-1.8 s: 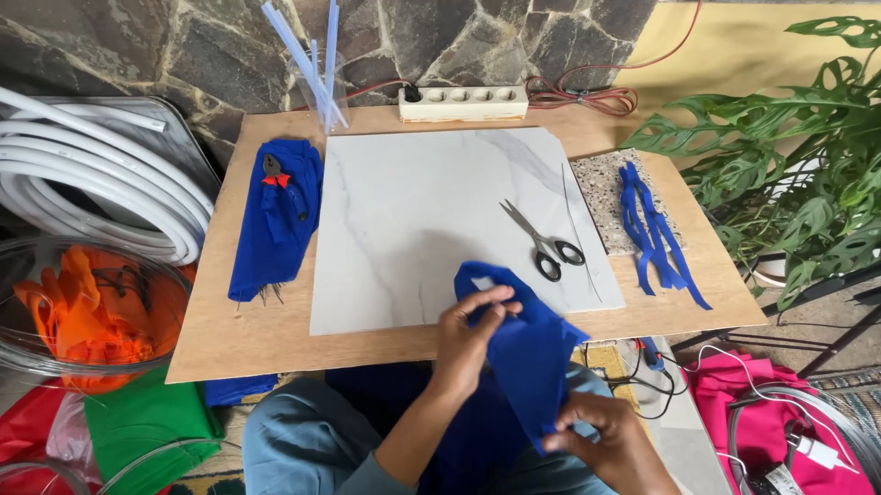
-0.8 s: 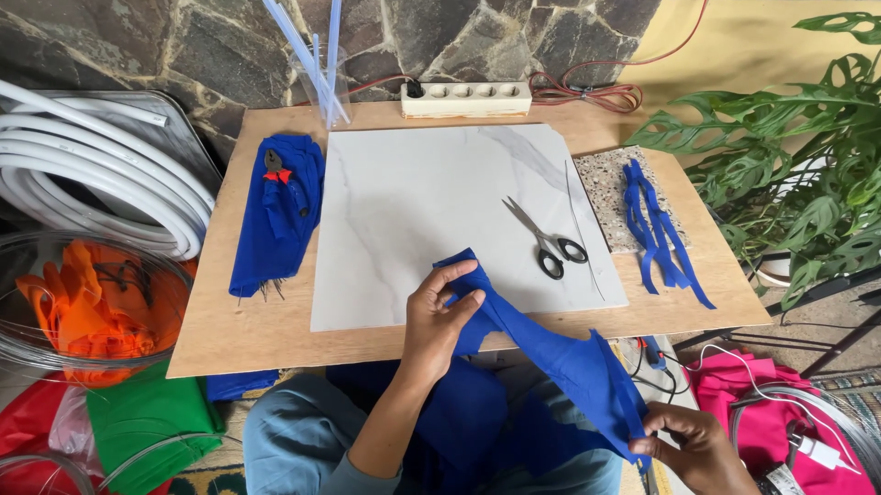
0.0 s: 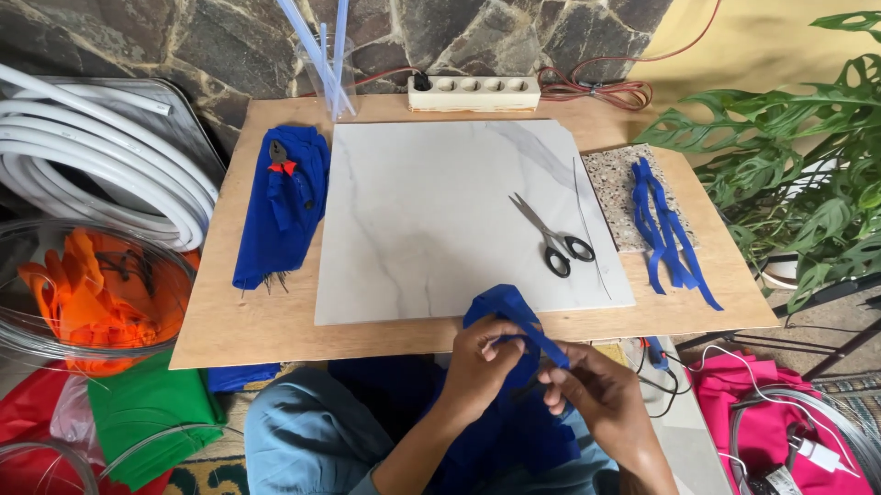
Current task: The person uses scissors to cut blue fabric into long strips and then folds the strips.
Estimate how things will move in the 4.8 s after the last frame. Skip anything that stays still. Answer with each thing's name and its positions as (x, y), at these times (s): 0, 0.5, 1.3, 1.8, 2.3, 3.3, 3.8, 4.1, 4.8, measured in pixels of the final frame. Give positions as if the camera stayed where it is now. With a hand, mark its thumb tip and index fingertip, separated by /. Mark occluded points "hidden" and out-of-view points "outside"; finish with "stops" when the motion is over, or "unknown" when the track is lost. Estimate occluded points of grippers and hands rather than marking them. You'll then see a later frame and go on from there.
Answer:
blue fabric piece: (507, 319) (507, 317) (510, 306) (509, 322) (518, 338) (516, 340) (523, 342) (525, 335) (531, 327)
left hand: (520, 348)/(534, 337) (523, 333)/(527, 334) (510, 310)/(528, 316) (520, 330)/(521, 314) (524, 337)/(530, 320) (486, 295)/(490, 278) (490, 287)/(495, 273) (490, 284)/(495, 269) (487, 274)/(488, 252)
right hand: (553, 375)/(544, 357) (544, 414)/(535, 382) (556, 358)/(554, 362) (542, 356)/(542, 359) (537, 374)/(542, 383) (531, 400)/(543, 394) (539, 393)/(545, 383) (538, 389)/(552, 377) (539, 377)/(562, 320)

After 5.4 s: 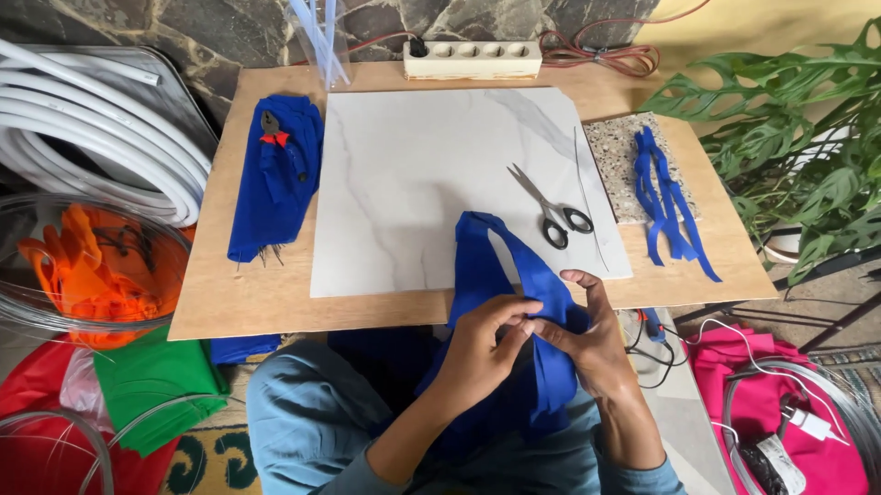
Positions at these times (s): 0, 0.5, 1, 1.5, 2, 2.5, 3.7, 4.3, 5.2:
blue fabric piece: (542, 292) (537, 289) (537, 285) (538, 284) (534, 282) (539, 278) (469, 259) (471, 251) (482, 258)
black-handled scissors: (548, 208) (548, 208) (548, 208) (548, 208) (548, 208) (548, 208) (548, 208) (553, 221) (529, 363)
left hand: (532, 329)/(540, 304) (523, 299)/(508, 266) (529, 299)/(504, 249) (524, 297)/(505, 247) (523, 295)/(506, 245) (523, 285)/(509, 237) (480, 286)/(483, 259) (479, 269)/(477, 247) (516, 297)/(504, 270)
right hand: (533, 327)/(559, 276) (550, 349)/(585, 295) (563, 345)/(584, 298) (548, 349)/(556, 302) (538, 354)/(549, 298) (537, 358)/(549, 301) (588, 253)/(588, 232) (561, 247)/(567, 228) (525, 401)/(506, 380)

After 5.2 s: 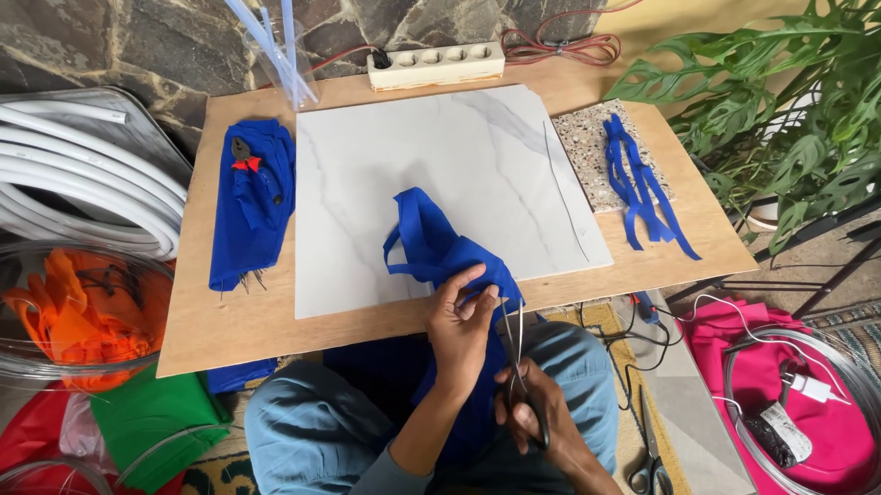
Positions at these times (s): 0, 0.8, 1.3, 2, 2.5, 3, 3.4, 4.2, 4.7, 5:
blue fabric piece: (461, 261) (458, 269) (457, 269) (456, 270) (464, 268) (476, 288) (474, 288) (456, 269) (473, 266) (472, 259)
black-handled scissors: (516, 364) (512, 349) (514, 349) (514, 357) (599, 339) (557, 330) (593, 351) outside (662, 209) (653, 248)
blue fabric strip: hidden hidden hidden hidden hidden hidden (533, 379) (687, 80) (632, 193) (631, 198)
left hand: (498, 297)/(484, 271) (508, 305)/(487, 276) (510, 306)/(489, 277) (511, 307)/(489, 276) (501, 302)/(493, 277) (521, 330)/(523, 309) (512, 323)/(510, 304) (467, 306)/(462, 281) (478, 296)/(464, 268) (473, 273)/(466, 257)
right hand: (518, 402)/(499, 381) (493, 378)/(495, 349) (493, 381)/(498, 351) (504, 386)/(498, 357) (549, 364)/(565, 327) (527, 350)/(540, 320) (565, 388)/(565, 362) outside (643, 239)/(649, 213) (633, 283)/(657, 248)

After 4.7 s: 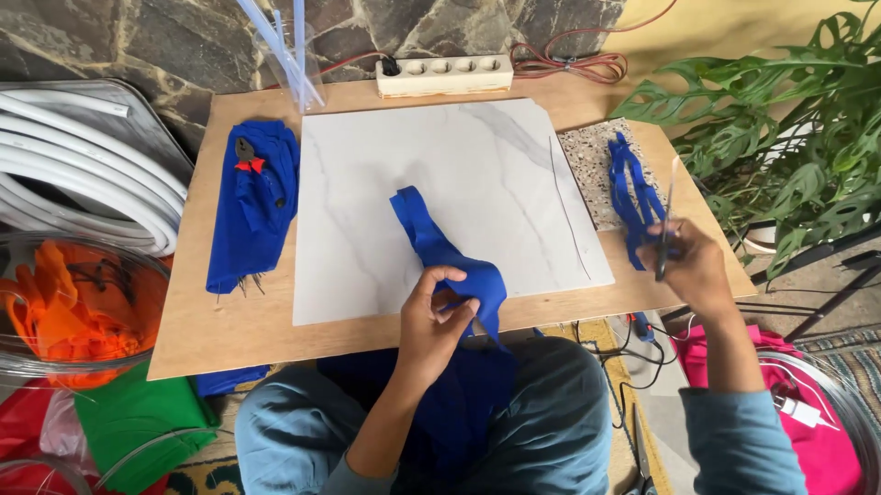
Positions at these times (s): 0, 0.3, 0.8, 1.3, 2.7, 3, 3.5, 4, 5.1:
blue fabric piece: (475, 279) (475, 273) (466, 276) (466, 286) (478, 301) (486, 307) (488, 308) (492, 305) (501, 325)
black-handled scissors: (665, 231) (655, 270) (517, 387) (507, 388) (512, 392) (516, 394) (516, 390) (519, 395) (521, 405)
left hand: (479, 310)/(466, 281) (475, 287)/(468, 271) (470, 304)/(455, 260) (472, 315)/(453, 269) (484, 339)/(475, 290) (490, 350)/(485, 300) (494, 355)/(491, 305) (498, 369)/(495, 310) (489, 363)/(491, 307)
right hand: (644, 259)/(651, 233) (632, 303)/(658, 269) (533, 444)/(501, 416) (509, 445)/(489, 418) (497, 443)/(496, 393) (499, 437)/(497, 392) (499, 439)/(500, 391) (502, 439)/(501, 393) (501, 448)/(500, 404)

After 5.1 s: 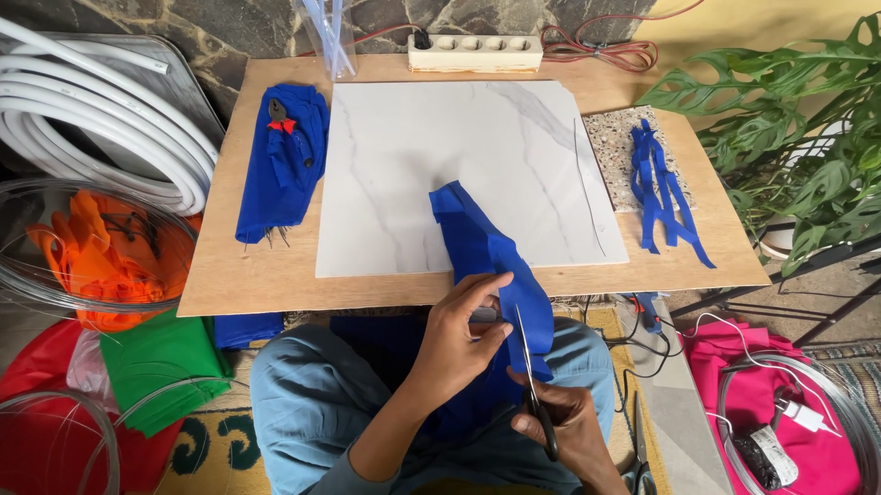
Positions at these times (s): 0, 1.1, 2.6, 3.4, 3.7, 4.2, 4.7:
blue fabric piece: (520, 296) (520, 302) (522, 303) (514, 307) (505, 309) (512, 309) (519, 314)
left hand: (506, 331)/(513, 277) (501, 312)/(504, 272) (504, 341)/(508, 287) (497, 324)/(495, 277) (495, 303)/(487, 264) (494, 318)/(490, 264) (500, 330)/(500, 274)
right hand: (511, 419)/(511, 380) (504, 416)/(509, 376) (506, 412)/(506, 377) (503, 413)/(505, 375) (496, 422)/(508, 385) (508, 419)/(502, 404) (505, 419)/(506, 375)

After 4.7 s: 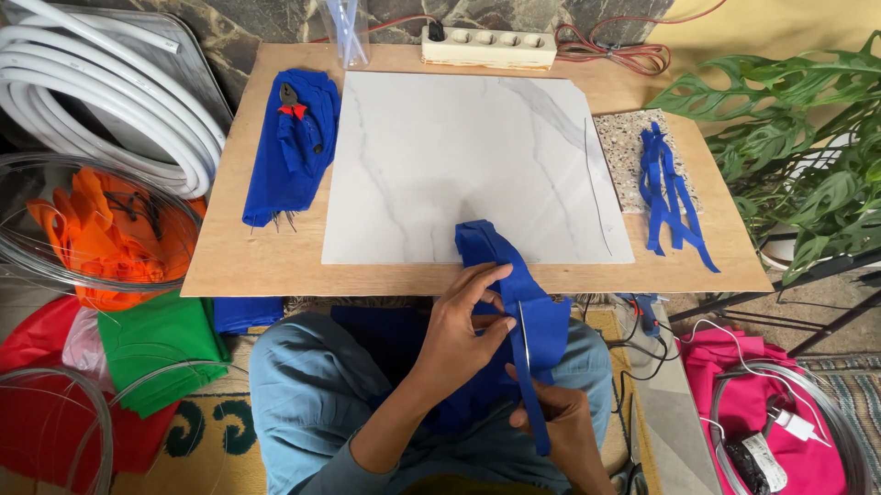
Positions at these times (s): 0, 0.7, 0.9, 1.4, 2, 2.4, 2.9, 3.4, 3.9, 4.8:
blue fabric piece: (530, 309) (535, 315) (537, 318) (522, 312) (508, 315) (508, 317) (502, 317) stops
left hand: (510, 325)/(512, 269) (515, 336)/(519, 280) (515, 339)/(521, 282) (517, 339)/(513, 277) (493, 289)/(505, 261) (497, 289)/(495, 260) (484, 277)/(477, 250) (475, 271)/(481, 261) (474, 268)/(464, 239) (488, 278)/(488, 268)
right hand: (508, 415)/(509, 372) (509, 411)/(512, 373) (513, 412)/(510, 376) (506, 411)/(513, 370) (506, 429)/(510, 386) (506, 435)/(511, 391) (504, 436)/(510, 393) (504, 434)/(510, 391) (503, 434)/(513, 388) (496, 436)/(502, 390)

